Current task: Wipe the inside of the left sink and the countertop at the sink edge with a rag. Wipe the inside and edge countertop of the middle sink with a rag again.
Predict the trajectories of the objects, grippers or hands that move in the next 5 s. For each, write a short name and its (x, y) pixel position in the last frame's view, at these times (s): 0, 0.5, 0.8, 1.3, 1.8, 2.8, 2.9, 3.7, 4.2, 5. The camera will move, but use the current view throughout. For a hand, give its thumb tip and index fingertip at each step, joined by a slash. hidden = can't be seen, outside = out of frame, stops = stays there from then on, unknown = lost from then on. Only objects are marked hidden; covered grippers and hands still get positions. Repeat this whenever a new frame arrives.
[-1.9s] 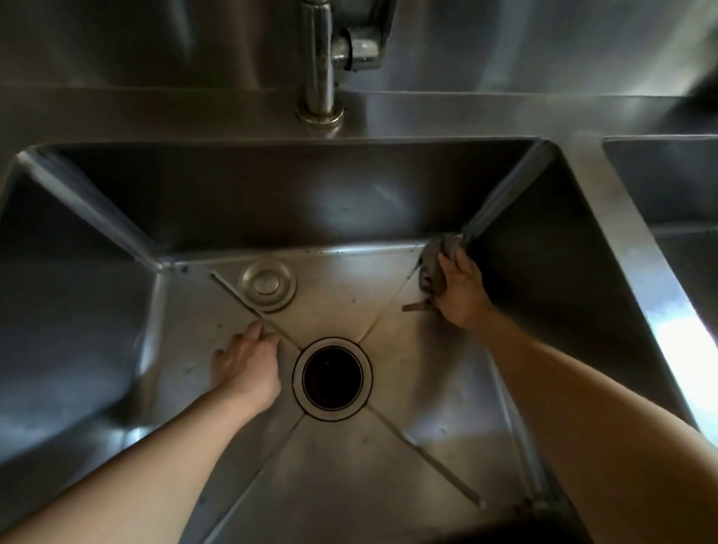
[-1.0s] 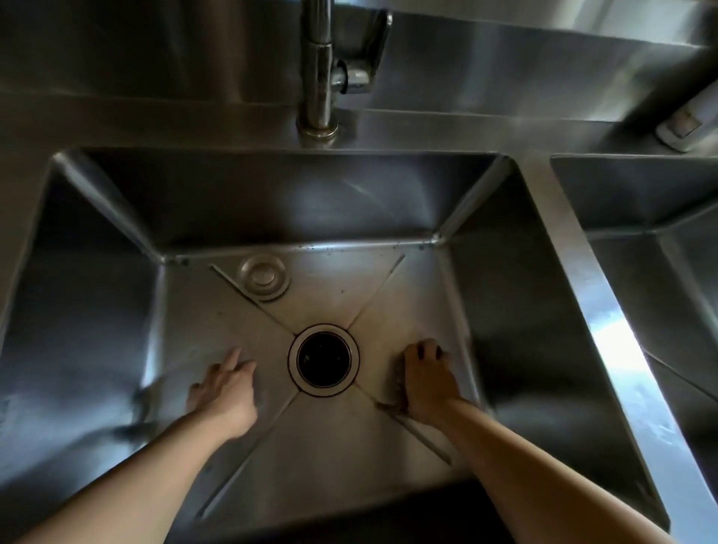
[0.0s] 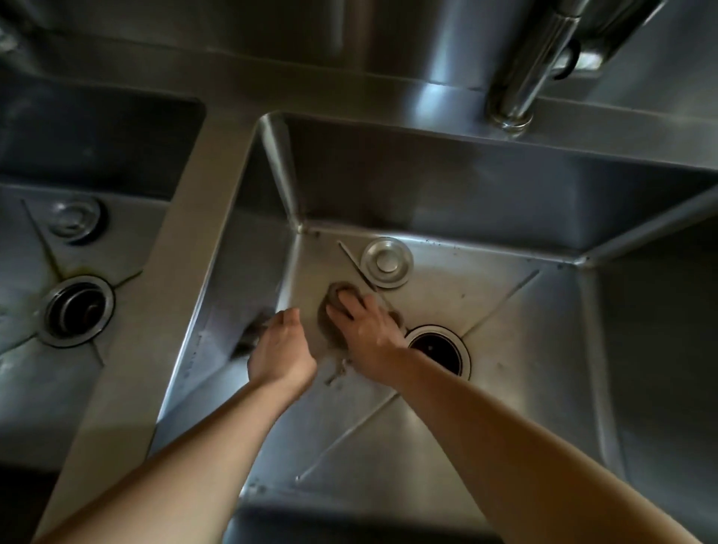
gray-brown rag: (337, 311) (456, 403) (523, 316) (495, 272) (454, 349) (517, 370) (497, 365) (77, 346) outside outside
left hand: (294, 347)/(292, 308) (364, 379)/(370, 333) (361, 355)/(370, 315) (359, 332)/(368, 293) (372, 353)/(374, 312) (307, 433)/(307, 358) (279, 432)/(279, 354) outside outside outside
right hand: (345, 343)/(326, 300) (484, 461)/(460, 402) (524, 337)/(531, 299) (496, 293)/(483, 261) (461, 373)/(443, 341) (507, 404)/(504, 325) (489, 397)/(487, 317) (35, 385)/(66, 230) outside outside

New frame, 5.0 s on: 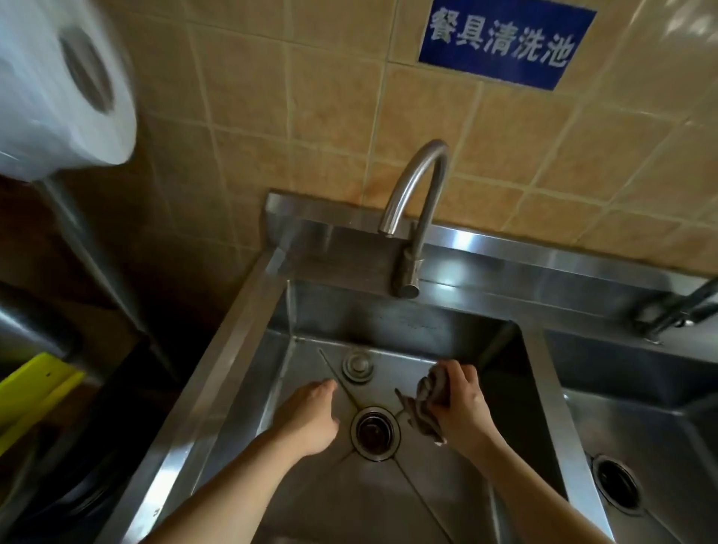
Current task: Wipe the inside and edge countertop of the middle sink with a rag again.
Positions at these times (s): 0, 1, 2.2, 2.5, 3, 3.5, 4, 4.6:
gray-brown rag: (430, 400) (400, 376) (385, 399) (388, 408) (386, 426) (388, 422) (389, 406) (388, 432)
left hand: (339, 411)/(340, 375) (381, 348)/(409, 372) (379, 394)/(388, 401) (386, 382)/(391, 397) (382, 395)/(388, 406) (394, 392)/(390, 403) (392, 402)/(399, 409) (382, 392)/(384, 403)
right hand: (428, 403)/(432, 369) (387, 387)/(406, 348) (379, 393)/(389, 364) (395, 380)/(389, 401) (382, 412)/(368, 410) (387, 404)/(375, 410) (380, 406)/(383, 377) (386, 406)/(374, 405)

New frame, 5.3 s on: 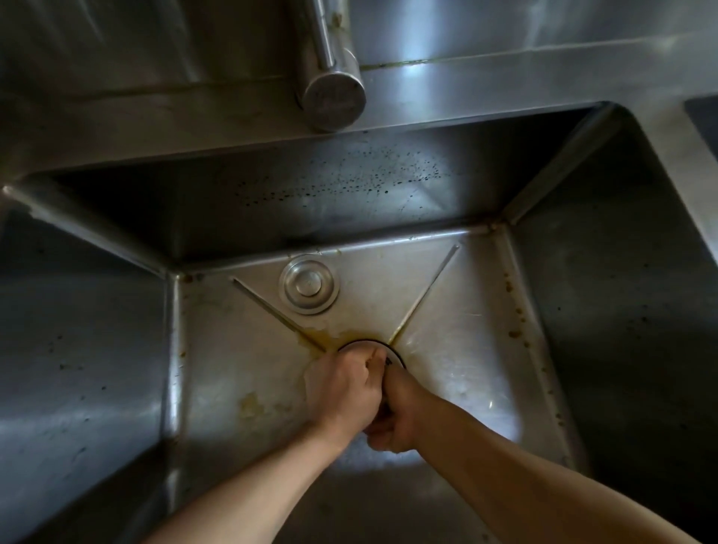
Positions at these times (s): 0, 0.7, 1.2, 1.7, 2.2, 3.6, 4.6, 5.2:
gray-brown rag: (383, 406) (384, 405) (384, 408) (362, 372) (360, 399) (527, 202) (556, 50) (582, 45)
left hand: (379, 346)/(387, 362) (387, 340)/(374, 368) (388, 341)/(375, 368) (331, 342)/(340, 352) (335, 396)/(349, 380) (290, 201)/(283, 140) (279, 139)/(279, 86) (285, 140)/(285, 97)
right hand: (363, 371)/(365, 398) (359, 369)/(379, 398) (360, 365)/(375, 398) (385, 337)/(364, 343) (372, 378)/(373, 368) (553, 164)/(614, 88) (507, 73)/(512, 63) (557, 74)/(564, 48)

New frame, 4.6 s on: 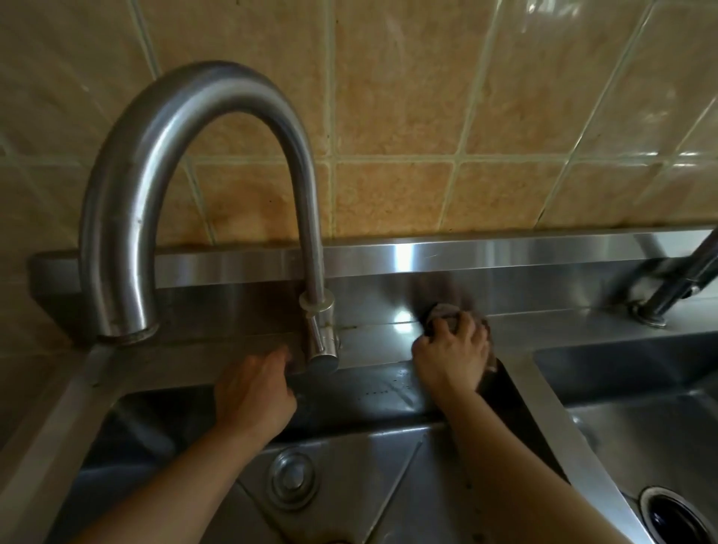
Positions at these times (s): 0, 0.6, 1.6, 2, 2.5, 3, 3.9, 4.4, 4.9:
gray-brown rag: (451, 322) (465, 320) (513, 263) (362, 302) (441, 317) (434, 323) (231, 378) (144, 352) (222, 343)
left hand: (289, 375)/(294, 344) (293, 375)/(296, 349) (256, 376)/(263, 347) (266, 382)/(266, 358) (267, 380)/(263, 350) (268, 389)/(265, 354) (83, 422)/(93, 369) (41, 443)/(57, 383) (46, 437)/(42, 381)
right hand: (425, 334)/(431, 323) (453, 335)/(458, 319) (487, 271)/(521, 240) (359, 327)/(353, 304) (426, 329)/(430, 323) (428, 342)/(425, 322) (225, 393)/(232, 349) (102, 380)/(147, 352) (206, 364)/(227, 338)

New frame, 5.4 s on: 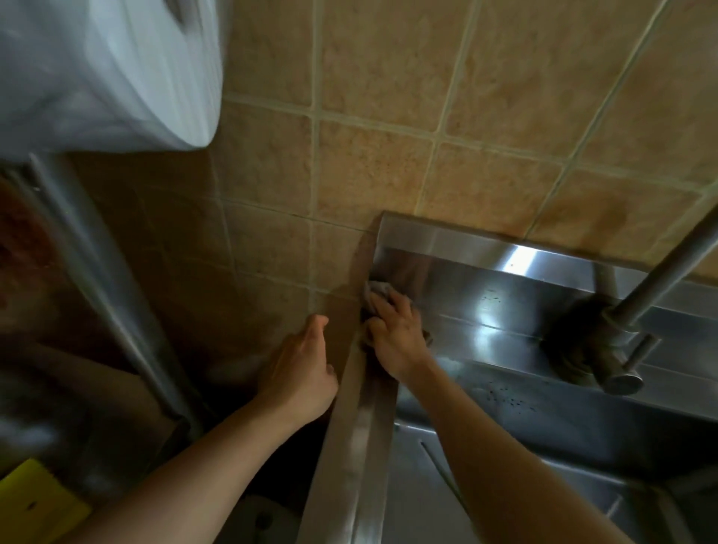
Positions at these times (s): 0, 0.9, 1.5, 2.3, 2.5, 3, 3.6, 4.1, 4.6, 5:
gray-brown rag: (379, 301) (373, 305) (387, 303) (597, 273) (559, 271) (542, 263) (400, 236) (529, 313) (378, 293) (515, 337)
left hand: (331, 353)/(325, 305) (322, 364)/(323, 322) (360, 353)/(353, 307) (380, 349)/(392, 303) (378, 345)/(393, 301) (387, 335)/(395, 301) (380, 342)/(392, 301) (376, 342)/(389, 302) (349, 350)/(361, 324) (356, 359)/(366, 339)
right hand: (371, 313)/(365, 292) (366, 324)/(363, 296) (380, 324)/(378, 294) (544, 289)/(601, 258) (506, 295)/(541, 255) (508, 296)/(522, 254) (393, 279)/(366, 243) (534, 359)/(531, 335) (378, 312)/(367, 290) (521, 353)/(517, 330)

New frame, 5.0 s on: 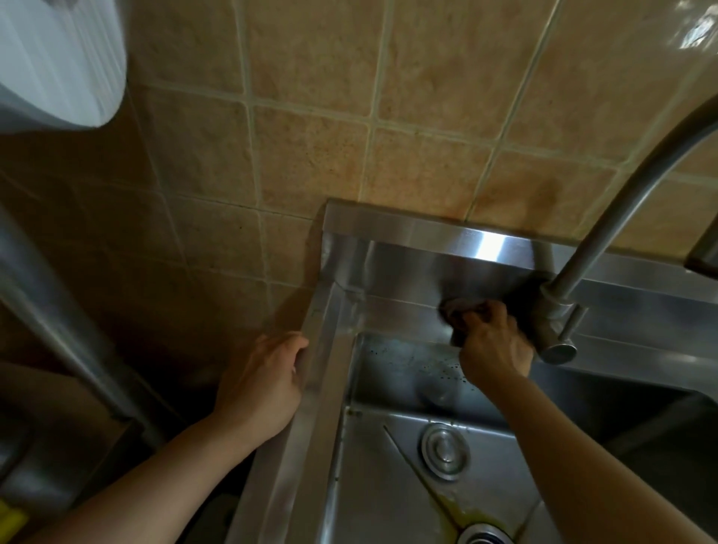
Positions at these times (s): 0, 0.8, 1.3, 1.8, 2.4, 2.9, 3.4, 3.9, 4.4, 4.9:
gray-brown rag: (462, 316) (309, 366) (308, 352) outside outside outside outside outside outside outside
left hand: (299, 345)/(312, 325) (227, 399)/(249, 359) (191, 537)/(205, 456) outside outside outside outside outside outside outside/(452, 519)
right hand: (467, 331)/(465, 309) (296, 386)/(290, 353) (287, 384)/(297, 342) outside unknown

